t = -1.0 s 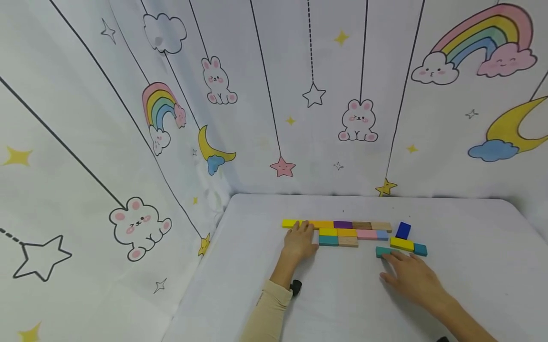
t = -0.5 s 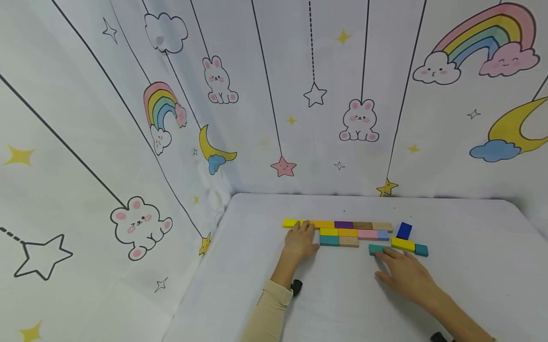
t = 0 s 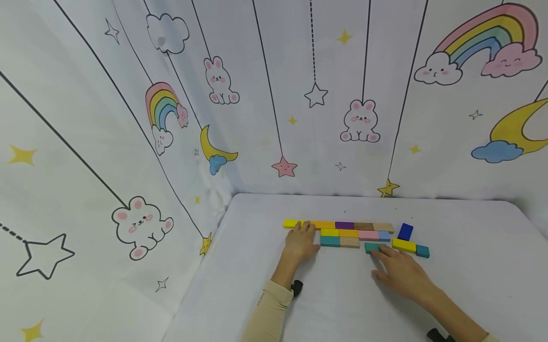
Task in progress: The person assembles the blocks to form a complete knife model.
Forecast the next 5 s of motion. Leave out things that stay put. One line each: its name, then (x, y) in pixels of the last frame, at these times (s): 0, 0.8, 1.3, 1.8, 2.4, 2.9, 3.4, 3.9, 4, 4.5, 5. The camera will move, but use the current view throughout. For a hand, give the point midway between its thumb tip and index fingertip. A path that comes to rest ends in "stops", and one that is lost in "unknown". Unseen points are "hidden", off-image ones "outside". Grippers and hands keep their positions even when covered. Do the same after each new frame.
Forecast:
yellow block: (404, 245) (404, 245) (404, 245) (404, 245) (404, 245) (404, 245) (404, 246) (397, 255) (395, 257) (388, 259) (382, 260)
right hand: (374, 265) (370, 263) (370, 262) (369, 261) (370, 258) (391, 256) (398, 263) (394, 273) (392, 275) (384, 278) (377, 279)

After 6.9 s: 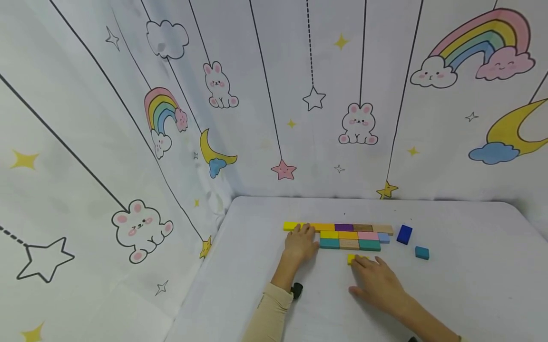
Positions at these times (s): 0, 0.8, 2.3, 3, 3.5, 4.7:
yellow block: (358, 259) (348, 259) (333, 255) (329, 252) stops
right hand: (353, 281) (344, 280) (330, 275) (326, 271) stops

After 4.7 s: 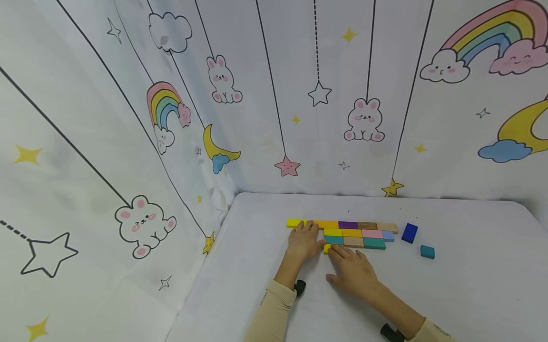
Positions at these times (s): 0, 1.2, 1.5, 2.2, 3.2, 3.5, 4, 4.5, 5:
dark blue block: (410, 233) (410, 233) (409, 235) (406, 238) (402, 253) (397, 256) (389, 259) (379, 259) (368, 256)
right hand: (330, 266) (390, 237) (405, 236) (408, 251) (405, 268) (400, 272) (391, 275) (379, 277) (368, 275)

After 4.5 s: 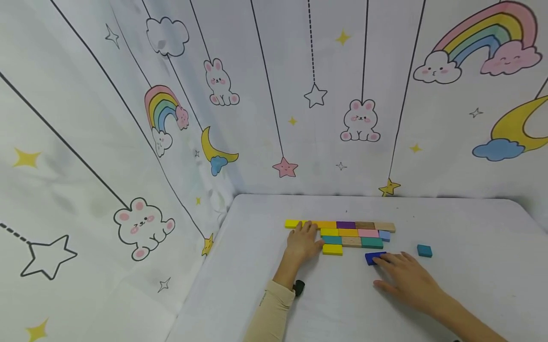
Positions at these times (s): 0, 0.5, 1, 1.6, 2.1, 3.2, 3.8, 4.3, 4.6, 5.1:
dark blue block: (376, 257) (366, 255) (357, 253) (352, 250) stops
right hand: (377, 276) (366, 274) (357, 272) (352, 269) (351, 268) (349, 268) (344, 271) (362, 262) (394, 255) (424, 263)

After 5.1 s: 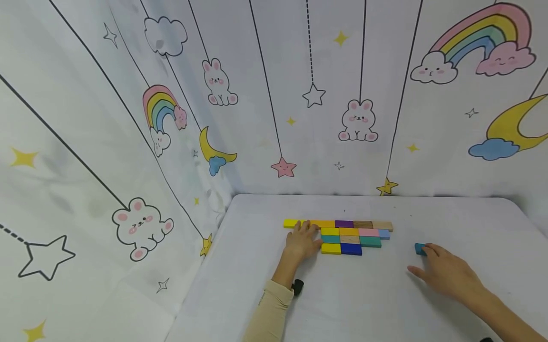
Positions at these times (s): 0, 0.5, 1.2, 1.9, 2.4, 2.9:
short teal-blue block: (421, 249) (413, 254) (389, 258) (373, 254) (368, 251) (368, 250)
right hand: (422, 261) (414, 269) (391, 275) (374, 271) (369, 269) (368, 268)

